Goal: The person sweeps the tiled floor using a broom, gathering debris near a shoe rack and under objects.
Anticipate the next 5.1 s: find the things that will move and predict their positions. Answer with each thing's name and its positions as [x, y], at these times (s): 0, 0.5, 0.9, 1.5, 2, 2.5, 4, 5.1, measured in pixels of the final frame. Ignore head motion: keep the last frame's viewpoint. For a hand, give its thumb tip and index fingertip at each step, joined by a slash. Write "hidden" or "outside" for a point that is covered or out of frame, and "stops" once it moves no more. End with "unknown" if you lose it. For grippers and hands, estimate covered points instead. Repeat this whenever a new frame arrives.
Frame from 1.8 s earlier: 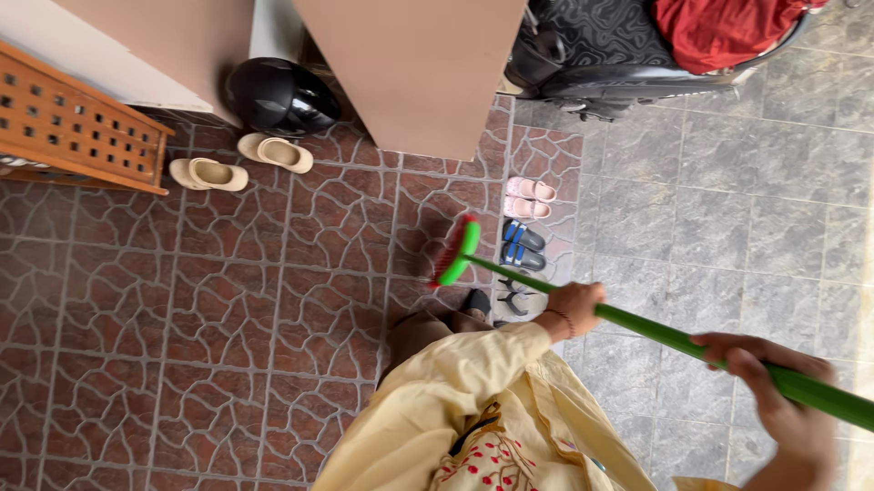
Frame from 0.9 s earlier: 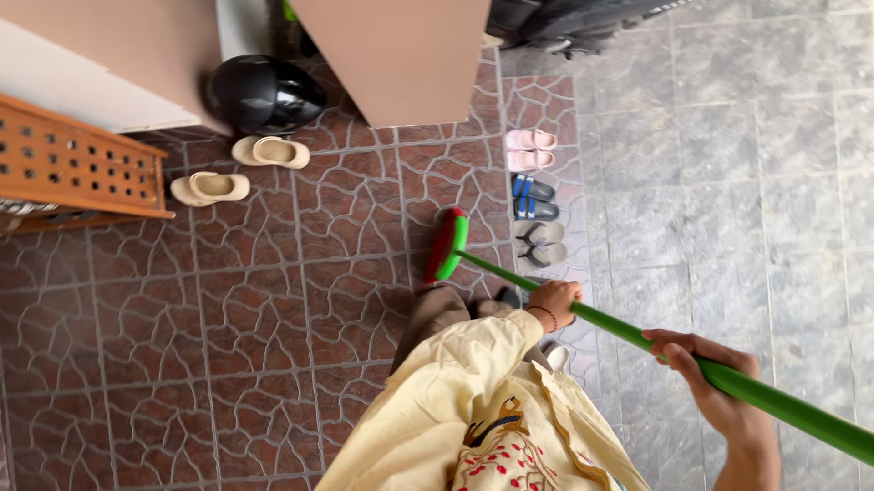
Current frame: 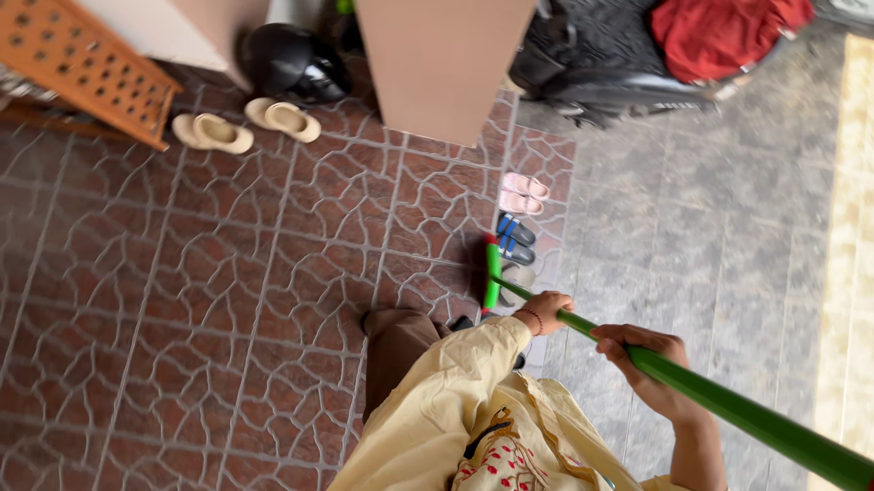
green broom with red bristles: [576, 323] [508, 305] [315, 344] [156, 345] [8, 277] outside outside outside
left hand: [575, 316]/[569, 314] [519, 306]/[515, 296] [344, 326]/[338, 320] [200, 330]/[189, 329] [88, 275]/[76, 274] outside outside outside
right hand: [605, 341]/[601, 331] [570, 317]/[565, 313] [333, 373]/[341, 367] [128, 362]/[143, 352] outside outside outside outside

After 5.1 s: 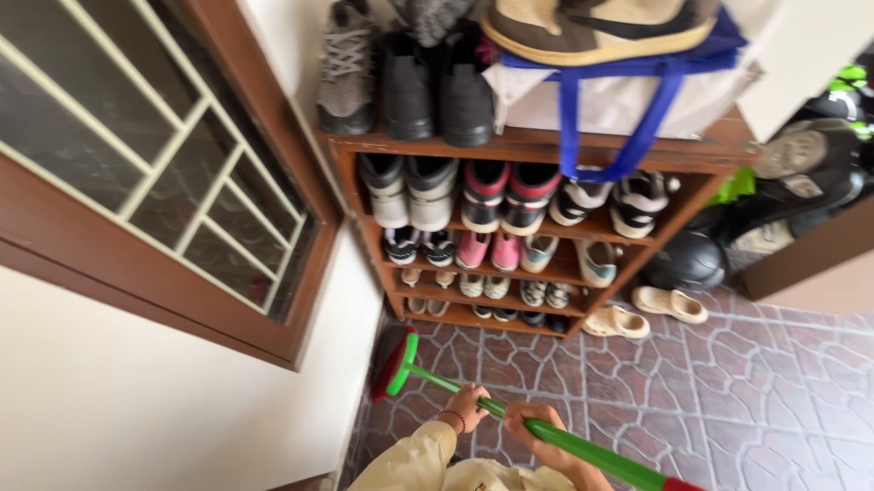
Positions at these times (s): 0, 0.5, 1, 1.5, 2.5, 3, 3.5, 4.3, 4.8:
green broom with red bristles: [493, 406] [628, 449] [586, 446] [633, 470] [570, 485] outside outside outside outside
left hand: [491, 405]/[488, 395] [616, 448]/[611, 437] [577, 446]/[559, 438] [619, 465]/[608, 463] [551, 469]/[544, 467] outside outside outside outside
right hand: [510, 419]/[516, 423] [666, 467]/[667, 470] [638, 461]/[622, 452] outside/[671, 482] outside outside outside outside outside

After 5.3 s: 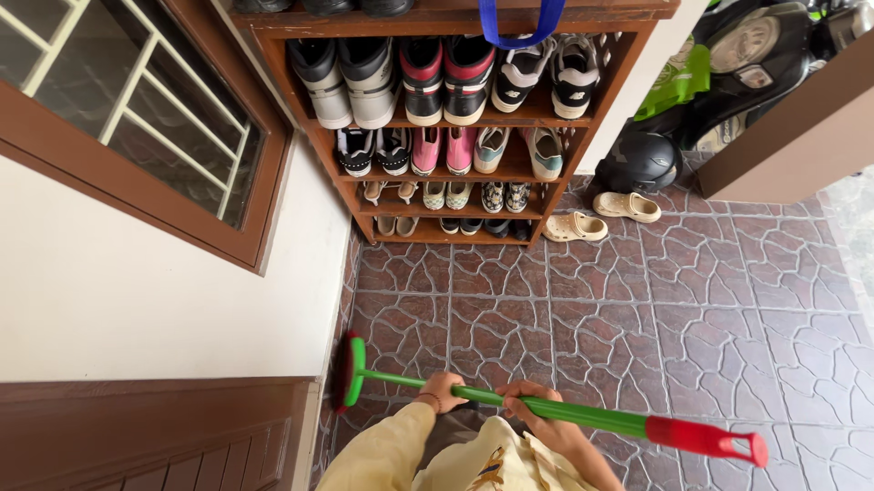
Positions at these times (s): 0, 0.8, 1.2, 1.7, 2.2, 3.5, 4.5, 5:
green broom with red bristles: [475, 394] [681, 389] [598, 376] [627, 392] [741, 402] [762, 410] [572, 425] [658, 445]
left hand: [472, 396]/[465, 389] [670, 394]/[666, 385] [584, 376]/[576, 373] [599, 384]/[600, 384] [716, 398]/[711, 393] [736, 406]/[725, 399] [552, 410]/[550, 411] [636, 430]/[630, 428]
right hand: [509, 400]/[505, 400] [750, 408]/[737, 392] [680, 400]/[663, 384] [699, 417]/[685, 404] [860, 428]/[839, 414] outside/[851, 422] [633, 446]/[629, 449] [745, 482]/[731, 478]

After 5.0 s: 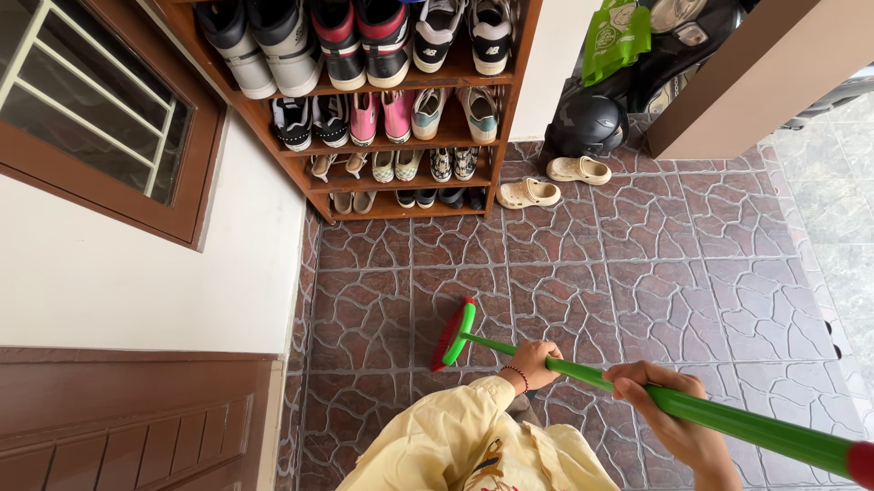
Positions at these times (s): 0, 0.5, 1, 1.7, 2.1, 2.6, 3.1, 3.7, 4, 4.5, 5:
green broom with red bristles: [571, 370] [508, 382] [479, 393] [636, 377] [535, 390] [626, 385] [710, 382] [518, 425] [557, 423] [657, 436] [570, 430]
left hand: [563, 365]/[558, 364] [504, 387]/[497, 380] [473, 387]/[471, 384] [634, 386]/[610, 378] [530, 394]/[512, 387] [619, 384]/[601, 382] [698, 383]/[673, 377] [506, 415]/[494, 412] [540, 414]/[537, 413] [646, 431]/[635, 421] [559, 423]/[551, 422]
right hand: [623, 382]/[616, 382] [577, 388]/[564, 390] [519, 399]/[515, 405] [738, 387]/[727, 403] [603, 400]/[590, 400] [722, 399]/[704, 397] [849, 398]/[826, 399] [573, 444]/[569, 441] [626, 442]/[614, 437] [764, 473]/[742, 467] [675, 444]/[653, 445]

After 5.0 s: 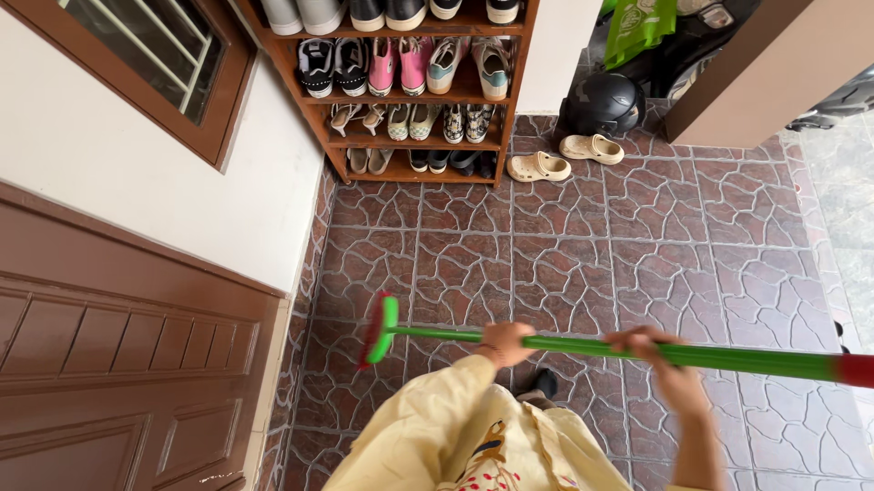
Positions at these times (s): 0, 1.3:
green broom with red bristles: [544, 342] [597, 349]
left hand: [537, 346]/[530, 347] [593, 356]/[586, 350]
right hand: [633, 339]/[615, 345] [694, 346]/[679, 359]

